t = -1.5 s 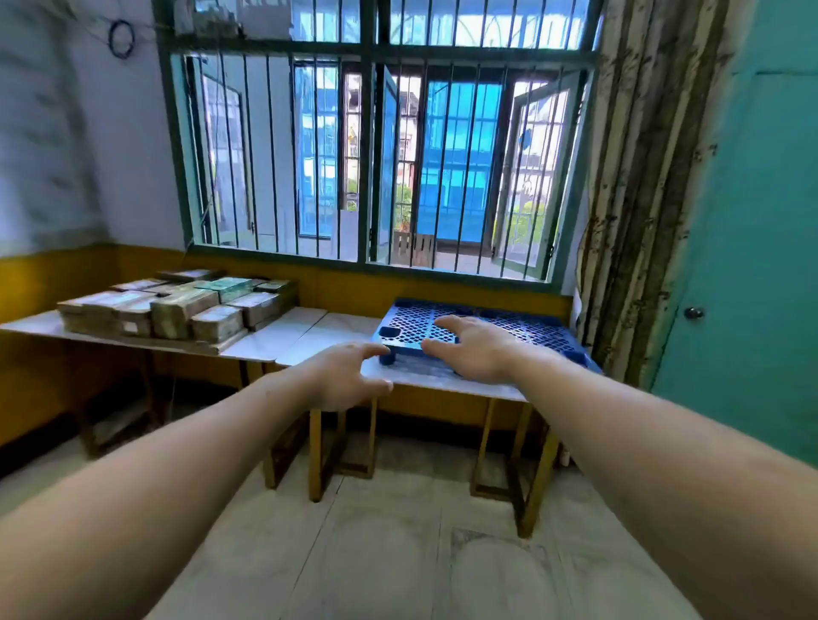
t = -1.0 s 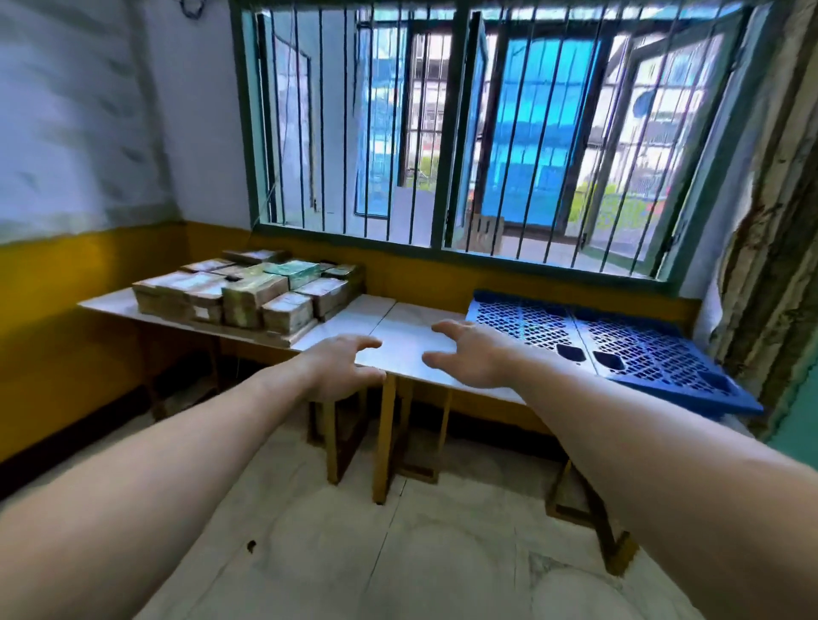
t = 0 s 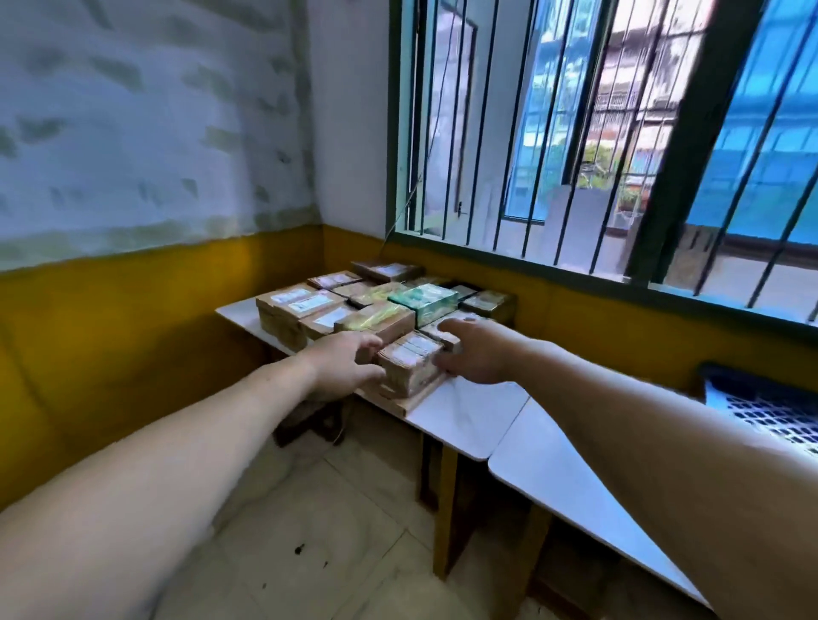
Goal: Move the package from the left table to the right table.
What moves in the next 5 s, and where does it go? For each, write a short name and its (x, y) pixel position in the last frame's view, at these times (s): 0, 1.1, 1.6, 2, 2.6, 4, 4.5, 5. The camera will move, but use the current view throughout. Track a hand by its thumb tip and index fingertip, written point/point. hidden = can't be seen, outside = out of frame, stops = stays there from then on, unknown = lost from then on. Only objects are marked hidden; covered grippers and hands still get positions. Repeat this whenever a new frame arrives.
plain brown cardboard box: (367, 268) (367, 268) (367, 268) (367, 268) (372, 262) (350, 224) (373, 229) (452, 341)
left hand: (386, 368)/(383, 336) (324, 265)/(325, 256) (323, 268)/(327, 262) (334, 266)/(341, 261) (362, 264)/(365, 258) (341, 232)/(348, 217) (354, 243)/(383, 219) (413, 337)/(475, 300)
right hand: (430, 355)/(434, 322) (341, 257)/(349, 247) (337, 257)/(348, 257) (344, 254)/(356, 254) (369, 262)/(382, 263) (354, 223)/(373, 215) (379, 228)/(407, 214) (459, 322)/(516, 313)

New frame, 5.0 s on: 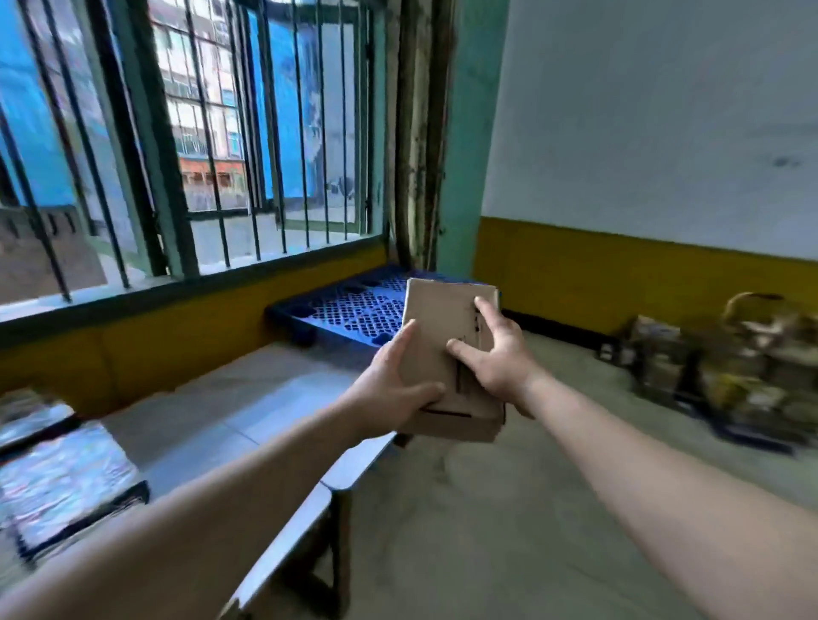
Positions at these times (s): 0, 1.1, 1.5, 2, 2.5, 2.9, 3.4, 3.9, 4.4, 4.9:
plain brown cardboard box: (450, 358) (494, 290) (454, 281) (371, 291) (329, 303) (308, 300) (300, 298) stops
left hand: (446, 386)/(411, 320) (495, 290)/(478, 267) (458, 280)/(439, 263) (378, 290)/(353, 279) (341, 301)/(315, 296) (315, 295)/(294, 292) (308, 291)/(284, 288) (279, 300)/(248, 287) (172, 426)/(80, 414) outside
right hand: (446, 339)/(474, 296) (492, 277)/(506, 263) (452, 269)/(456, 258) (368, 280)/(366, 269) (328, 296)/(321, 285) (304, 290)/(297, 284) (295, 287)/(289, 281) (274, 292)/(257, 278) (166, 396)/(96, 370) outside

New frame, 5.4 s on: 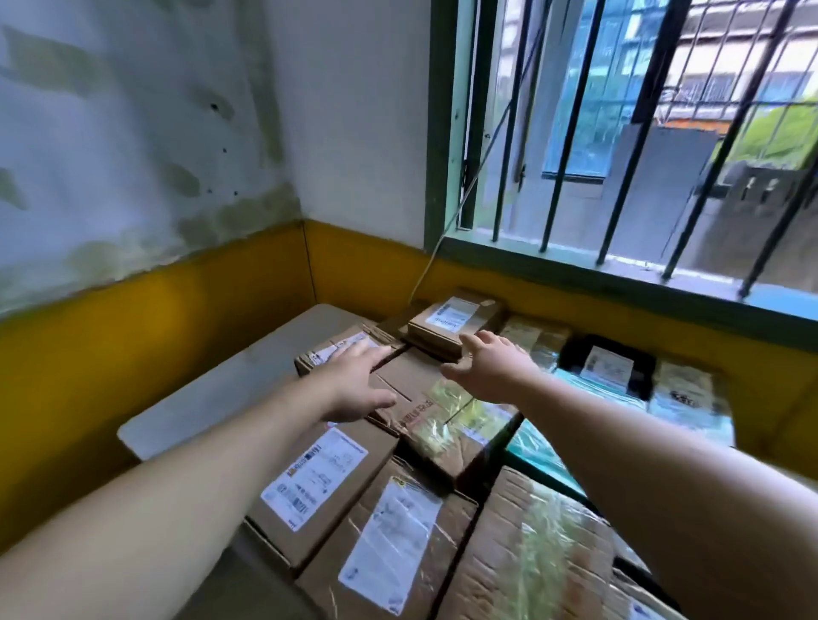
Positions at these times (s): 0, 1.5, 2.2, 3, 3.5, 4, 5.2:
flat cardboard box with white label: (455, 321) (449, 302) (473, 283) hidden hidden hidden hidden
left hand: (396, 394)/(389, 339) (446, 309)/(442, 284) (460, 309)/(476, 261) unknown
right hand: (438, 364)/(460, 333) (450, 300)/(478, 290) (478, 274)/(529, 251) unknown

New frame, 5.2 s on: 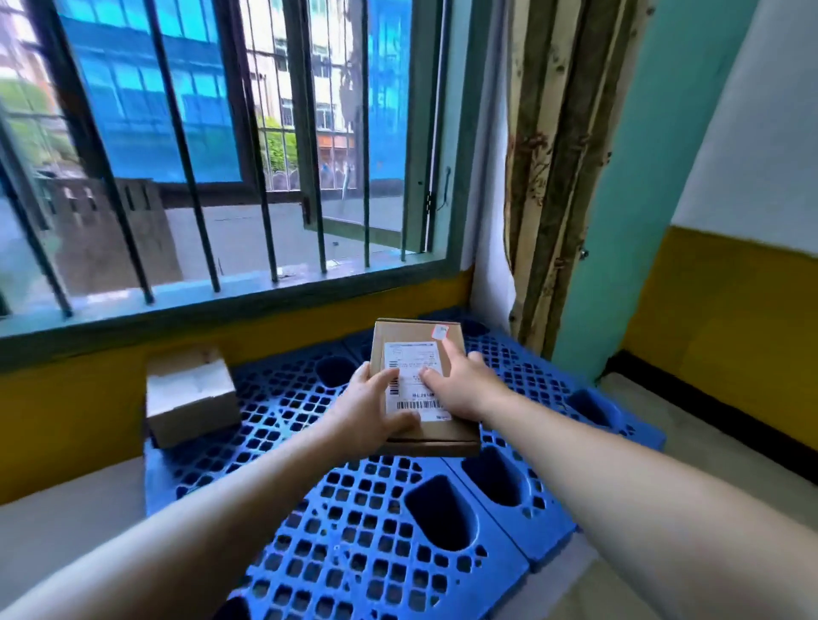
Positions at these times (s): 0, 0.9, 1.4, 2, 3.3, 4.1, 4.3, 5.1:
flat cardboard box with white label: (421, 385) (277, 377) (263, 374) (276, 392) stops
left hand: (421, 411)/(396, 364) (276, 418)/(259, 379) (258, 413)/(241, 377) (152, 407)/(120, 362) unknown
right hand: (420, 365)/(444, 331) (276, 370)/(289, 353) (266, 365)/(275, 360) (182, 342)/(194, 313) unknown

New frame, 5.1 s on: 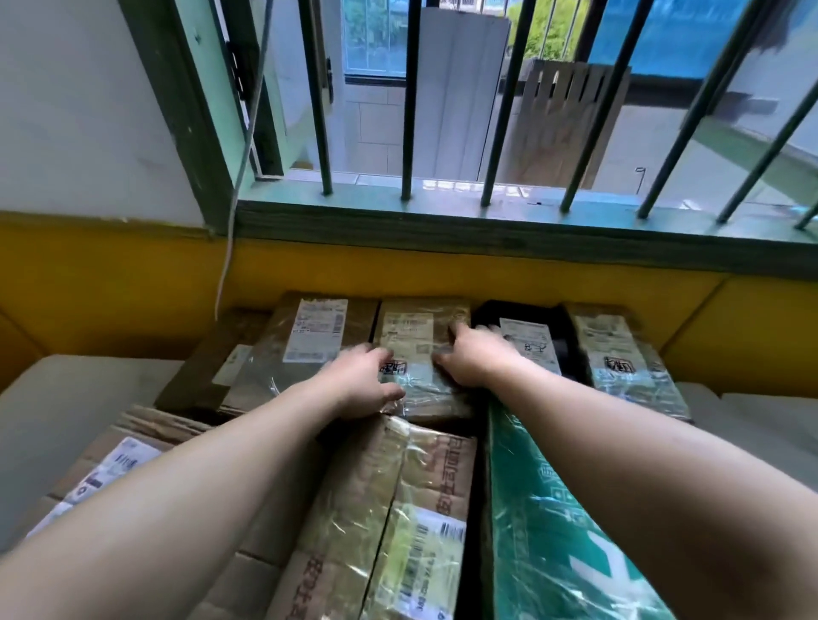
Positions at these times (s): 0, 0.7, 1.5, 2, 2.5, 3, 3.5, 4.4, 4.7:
tape-wrapped cardboard box with red stamp: (422, 357) (424, 357) (423, 351) (422, 341) (430, 309) (501, 276) hidden hidden hidden
left hand: (405, 387)/(389, 344) (421, 385)/(397, 349) (412, 352)/(401, 332) (410, 363)/(398, 330) (434, 333)/(403, 279) (517, 355)/(465, 225) unknown
right hand: (431, 349)/(455, 321) (454, 351)/(456, 317) (434, 336)/(461, 305) (434, 328)/(463, 294) (439, 286)/(471, 250) (525, 227)/(598, 146) unknown

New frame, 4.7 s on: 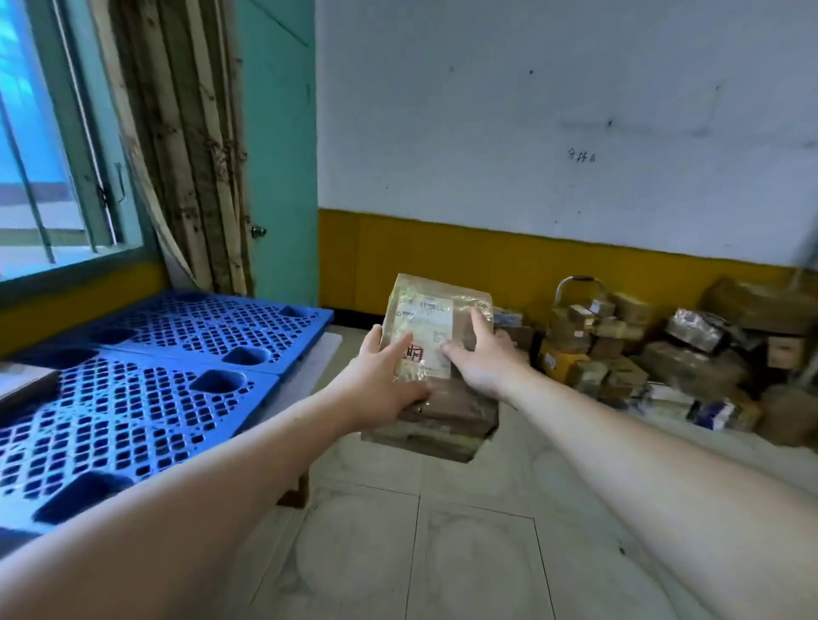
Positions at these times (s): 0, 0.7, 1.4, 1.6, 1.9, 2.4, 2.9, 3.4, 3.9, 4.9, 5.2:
tape-wrapped cardboard box with red stamp: (433, 366) (362, 315) (187, 349) (145, 350) (98, 346) (51, 345) (34, 344) (34, 344) hidden hidden hidden
left hand: (434, 383)/(409, 321) (365, 319)/(343, 292) (197, 339)/(161, 331) (160, 339)/(119, 337) (117, 331)/(73, 330) (67, 328)/(23, 326) (13, 337)/outside outside unknown
right hand: (440, 334)/(475, 300) (362, 296)/(378, 277) (185, 323)/(187, 306) (143, 326)/(141, 309) (98, 320)/(91, 307) (48, 316)/(40, 302) (8, 306)/outside outside unknown

